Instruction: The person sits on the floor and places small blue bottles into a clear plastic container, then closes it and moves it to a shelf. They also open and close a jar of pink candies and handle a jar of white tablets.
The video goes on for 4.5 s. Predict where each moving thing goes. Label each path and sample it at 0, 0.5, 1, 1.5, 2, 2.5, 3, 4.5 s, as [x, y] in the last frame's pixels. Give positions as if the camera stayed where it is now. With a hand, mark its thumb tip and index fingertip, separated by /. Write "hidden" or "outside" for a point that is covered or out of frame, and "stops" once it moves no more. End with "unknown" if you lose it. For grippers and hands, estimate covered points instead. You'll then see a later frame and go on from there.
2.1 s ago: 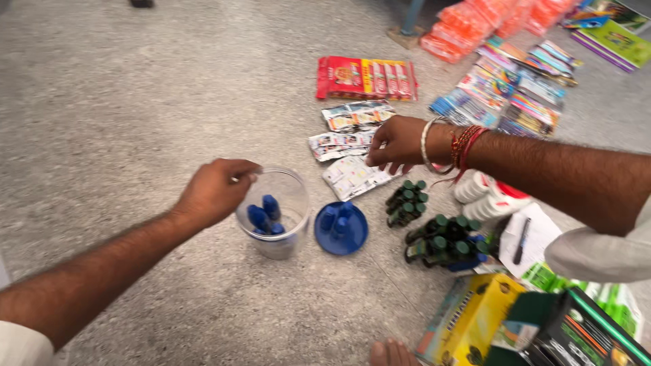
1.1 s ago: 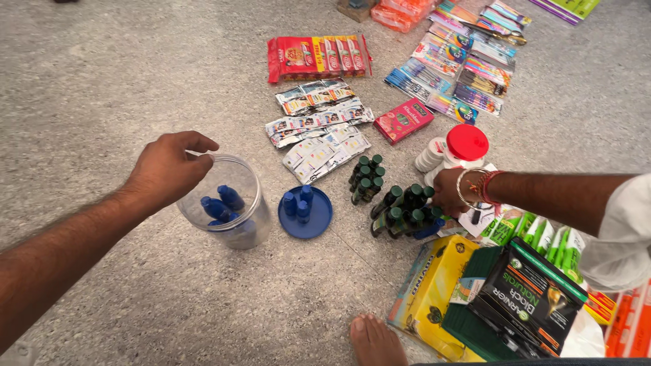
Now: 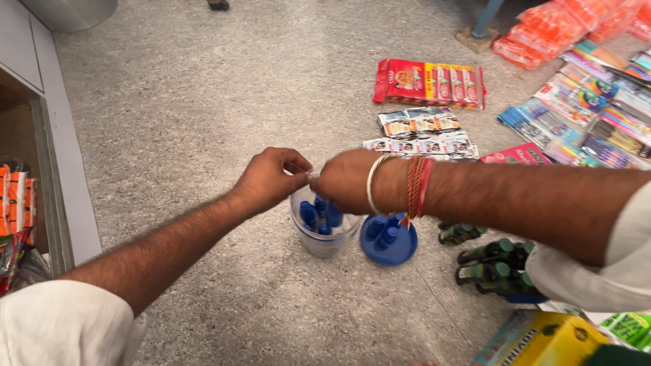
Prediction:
clear plastic container: [325, 221] [317, 207] [320, 206] [329, 204] [329, 193] [328, 195] [328, 197] [321, 211]
small blue bottle: [334, 212] [325, 197] [327, 195] [328, 192] [329, 190] hidden hidden [330, 203]
left hand: [306, 179]/[305, 171] [304, 170]/[304, 168] [300, 179]/[301, 171] [305, 194]/[304, 184] [309, 182]/[306, 177] [306, 185]/[306, 181] [306, 186]/[305, 183] [305, 191]/[307, 183]
right hand: [339, 199]/[331, 191] [334, 184]/[321, 179] [321, 197]/[327, 197] [323, 210]/[327, 212] [353, 162]/[350, 165] [335, 231]/[332, 227] [330, 225]/[330, 223] [331, 199]/[346, 187]

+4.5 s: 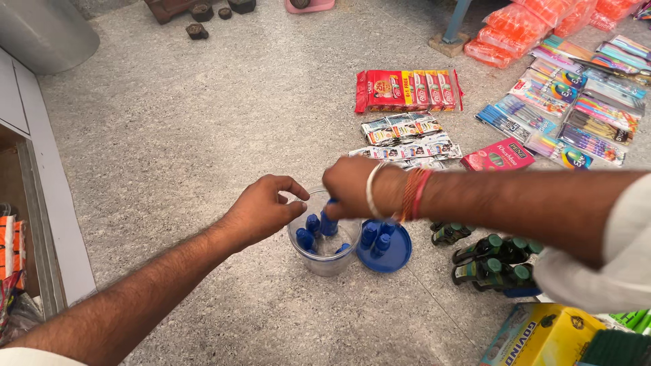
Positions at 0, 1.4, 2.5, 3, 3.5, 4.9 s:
left hand: [303, 210]/[304, 201] [319, 278]/[296, 242] [301, 251]/[296, 258] [302, 266]/[299, 260] [275, 254]/[278, 250] [277, 226]/[291, 224]
right hand: [330, 215]/[344, 199] [362, 180]/[367, 173] [373, 181]/[374, 171] [375, 187]/[374, 176] [389, 274]/[391, 258] [410, 363]/[414, 346]

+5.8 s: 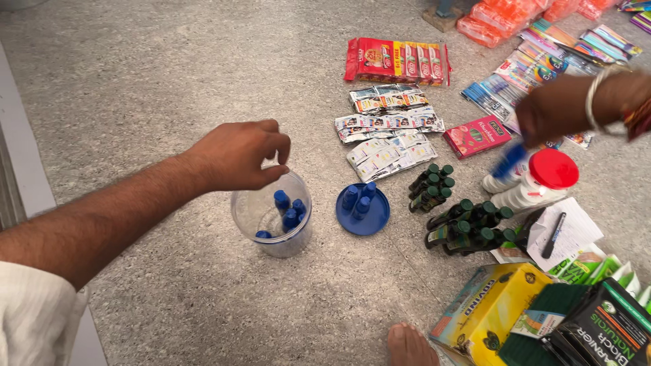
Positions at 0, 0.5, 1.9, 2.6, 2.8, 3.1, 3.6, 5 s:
clear plastic container: [273, 213] [273, 213] [273, 191] [278, 196] [280, 198] [281, 201] [286, 203] [296, 225]
small blue bottle: [509, 161] [268, 147] hidden hidden hidden hidden hidden hidden
left hand: [282, 175]/[280, 162] [262, 168]/[254, 166] [282, 162]/[282, 164] [285, 162]/[285, 166] [284, 164]/[284, 167] [284, 164]/[285, 168] [287, 163]/[287, 167] [300, 182]/[299, 178]
right hand: [525, 151]/[538, 139] [303, 146]/[307, 127] [290, 207]/[281, 202] [292, 208]/[288, 205] [293, 211]/[291, 207] [296, 214]/[296, 210] [293, 215]/[294, 210] [351, 163]/[358, 157]

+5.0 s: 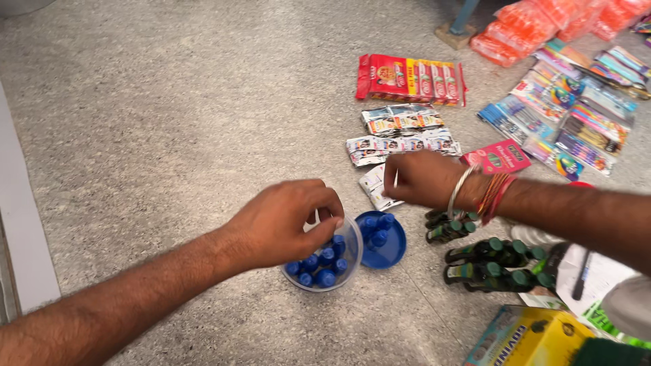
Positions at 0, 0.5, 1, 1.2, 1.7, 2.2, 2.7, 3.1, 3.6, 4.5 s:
small blue bottle: [376, 240] [376, 240] [376, 240] [382, 248] [399, 193] [371, 210] [348, 258] [312, 268] [305, 277] [295, 279]
small blue bottle: [366, 228] [366, 228] [366, 228] [375, 238] [376, 191] [327, 204] [265, 179] [277, 188] [279, 193] [287, 206]
small blue bottle: [384, 223] [384, 223] [385, 205] [386, 197] [388, 177] [343, 197] [286, 175] [297, 183] [299, 189] [312, 191]
left hand: [335, 226]/[333, 220] [342, 214]/[340, 206] [343, 212]/[340, 202] [342, 212]/[338, 204] [354, 210]/[342, 176] [351, 222]/[347, 176] [299, 195]/[288, 180] [308, 204]/[298, 192] [310, 211]/[300, 200] [320, 224]/[313, 206]
right hand: [384, 195]/[392, 187] [397, 249]/[358, 229] [393, 250]/[377, 243] [393, 244]/[379, 237] [400, 184]/[388, 168] [349, 182]/[342, 160] [345, 229]/[340, 221] [328, 259]/[316, 254] [318, 265]/[310, 263] [314, 200]/[323, 174]

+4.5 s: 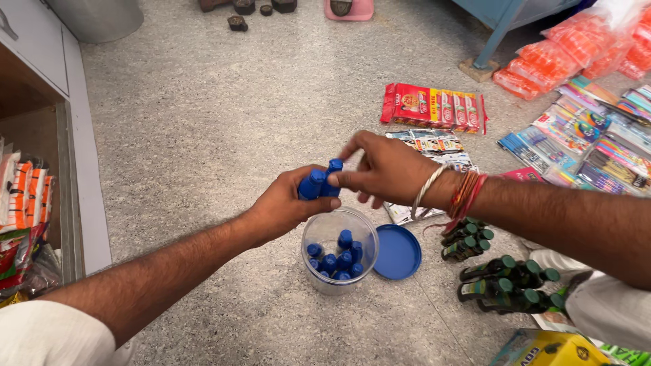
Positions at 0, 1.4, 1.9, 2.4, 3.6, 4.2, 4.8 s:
clear plastic container: [340, 250] [340, 250] [340, 250] [340, 250] [337, 254] [338, 253] [330, 272]
small blue bottle: [311, 185] [319, 190] [331, 213] [328, 238] hidden hidden hidden
small blue bottle: [333, 177] [332, 245] hidden hidden hidden hidden hidden
left hand: [338, 205]/[333, 192] [328, 200]/[319, 175] [331, 232]/[322, 203] [311, 222]/[308, 202] [316, 219]/[315, 207] [315, 218]/[312, 210] [298, 204]/[293, 195]
right hand: [334, 182]/[343, 164] [343, 243]/[336, 241] [335, 221]/[338, 204] [336, 239]/[337, 229] [337, 242]/[336, 242] [344, 243]/[334, 244] [410, 281]/[401, 277]

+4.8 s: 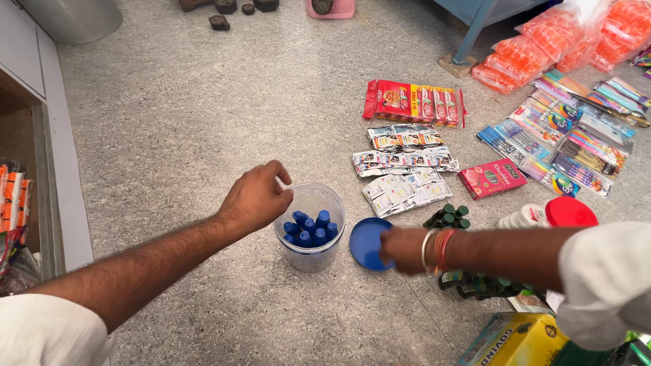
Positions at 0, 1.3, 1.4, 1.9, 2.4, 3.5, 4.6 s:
clear plastic container: [309, 228] [309, 228] [309, 228] [309, 228] [309, 228] [320, 32] outside
round blue lid: [372, 244] [324, 114] [314, 131] [298, 211] [303, 226] outside hidden
left hand: [286, 194]/[281, 185] [258, 104]/[288, 126] [278, 125]/[290, 142] [267, 194]/[265, 203] [283, 234]/[260, 194] [245, 42]/[271, 94] [377, 87]/[256, 12]
right hand: [397, 266]/[389, 263] [312, 73]/[308, 76] [311, 87]/[310, 95] [305, 218]/[321, 176] [316, 264]/[280, 180] outside outside

